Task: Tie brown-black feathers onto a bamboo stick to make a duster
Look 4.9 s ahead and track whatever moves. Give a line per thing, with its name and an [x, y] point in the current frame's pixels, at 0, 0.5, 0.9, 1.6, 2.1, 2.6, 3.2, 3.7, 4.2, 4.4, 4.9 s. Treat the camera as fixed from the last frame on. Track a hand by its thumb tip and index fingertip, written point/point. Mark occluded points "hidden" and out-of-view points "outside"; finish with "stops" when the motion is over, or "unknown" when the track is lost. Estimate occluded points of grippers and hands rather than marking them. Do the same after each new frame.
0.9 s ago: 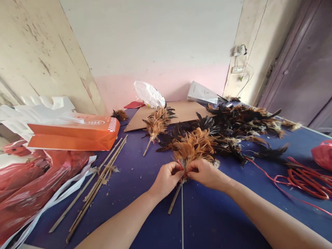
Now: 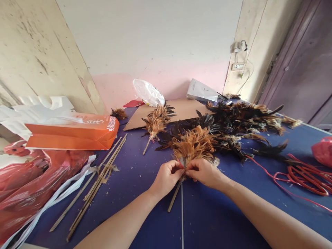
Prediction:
left hand: [186, 170]/[185, 171] [182, 174]/[187, 172] [184, 173]/[188, 174] [178, 174]/[183, 175] [179, 172]/[182, 172] [180, 172]/[180, 175] [180, 174]/[184, 175] [176, 174]/[180, 178] stops

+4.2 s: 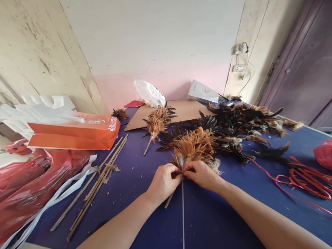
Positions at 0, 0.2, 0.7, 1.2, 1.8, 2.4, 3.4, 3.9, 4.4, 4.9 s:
brown-black feather duster on bamboo stick: [193, 145] [194, 145] [193, 145] [194, 144] [193, 145] [194, 147] [217, 117] [171, 109] [170, 112] [155, 108]
left hand: [180, 175]/[183, 176] [180, 174]/[183, 176] [178, 175]/[182, 177] [174, 178]/[178, 180] [172, 180]/[176, 183] [179, 185]/[174, 186] [186, 176]/[188, 174] [172, 159]/[173, 166] [184, 170]/[176, 171] [167, 154]/[162, 161]
right hand: [187, 174]/[185, 178] [187, 174]/[186, 178] [187, 172]/[187, 177] [189, 172]/[190, 175] [190, 170]/[191, 174] [204, 149]/[206, 157] [187, 165]/[189, 168] [184, 165]/[182, 159] [180, 186]/[174, 184] [178, 178]/[176, 172]

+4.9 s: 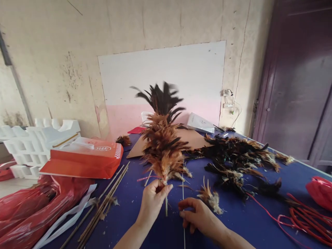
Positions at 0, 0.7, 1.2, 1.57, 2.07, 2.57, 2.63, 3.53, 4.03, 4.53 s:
brown-black feather duster on bamboo stick: [162, 142] [170, 141] [150, 140] [160, 144] [155, 142] [159, 142] [159, 143] [150, 140] [168, 146] [170, 147]
small black and tan feather bunch: [183, 169] [183, 169] [183, 169] [190, 164] stops
left hand: [171, 185]/[166, 193] [175, 191]/[177, 188] [163, 181]/[164, 180] [169, 186]/[171, 186] [168, 185]/[167, 183] [168, 186]/[167, 183] [169, 187]/[167, 183] [165, 181]/[163, 179] [173, 189]/[177, 192] [177, 193]/[181, 196]
right hand: [181, 213]/[178, 207] [199, 197]/[195, 188] [176, 202]/[170, 191] [196, 171]/[198, 163] [247, 230]/[239, 230] outside outside outside unknown

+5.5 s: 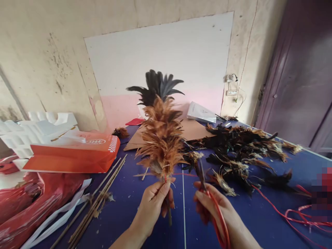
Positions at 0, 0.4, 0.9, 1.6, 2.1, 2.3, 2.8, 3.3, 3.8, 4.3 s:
brown-black feather duster on bamboo stick: [161, 134] [174, 133] [198, 142] [166, 146] [168, 142] [160, 139] [155, 138] [159, 138] [183, 148] [195, 156]
red-handled scissors: [209, 196] [213, 193] [217, 197] [227, 187] [209, 214] [218, 197] [213, 202] [213, 217] [219, 196] [231, 182]
left hand: [170, 182]/[175, 182] [178, 191]/[186, 199] [186, 199]/[188, 215] [175, 191]/[178, 198] [179, 193]/[182, 202] [174, 188]/[178, 194] [173, 188]/[176, 191] [173, 188]/[175, 196] [188, 206]/[188, 211] [195, 217]/[195, 225]
right hand: [197, 190]/[194, 186] [198, 187]/[200, 179] [200, 183]/[201, 179] [209, 183]/[206, 174] [201, 209]/[193, 192] [202, 193]/[199, 183] [200, 202]/[196, 192] [198, 218]/[194, 209] [200, 185]/[198, 181] [213, 170]/[211, 170]

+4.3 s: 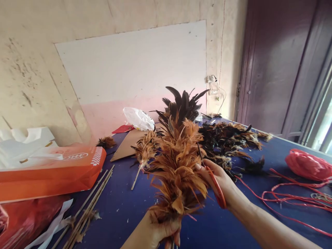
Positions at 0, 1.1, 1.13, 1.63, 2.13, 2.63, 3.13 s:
brown-black feather duster on bamboo stick: [179, 158] hidden hidden hidden [191, 161] [148, 144] [142, 146]
red-handled scissors: [212, 177] [235, 154] [235, 152] [249, 144] [246, 145] [221, 200] [200, 210]
right hand: [195, 168]/[195, 168] [221, 142]/[217, 142] [222, 142]/[218, 141] [235, 133]/[232, 140] [233, 133]/[227, 136] [206, 201]/[206, 194] [183, 210]/[183, 203]

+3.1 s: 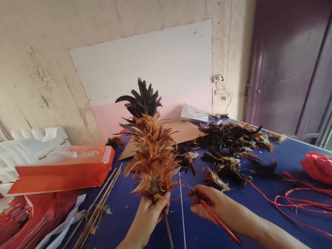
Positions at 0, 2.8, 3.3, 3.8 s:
brown-black feather duster on bamboo stick: [150, 145] hidden hidden [174, 152]
red-handled scissors: [209, 210] [242, 156] [256, 144] [238, 158]
right hand: [191, 209]/[191, 202] [225, 145]/[220, 141] [240, 136]/[234, 141] [222, 147]/[218, 148]

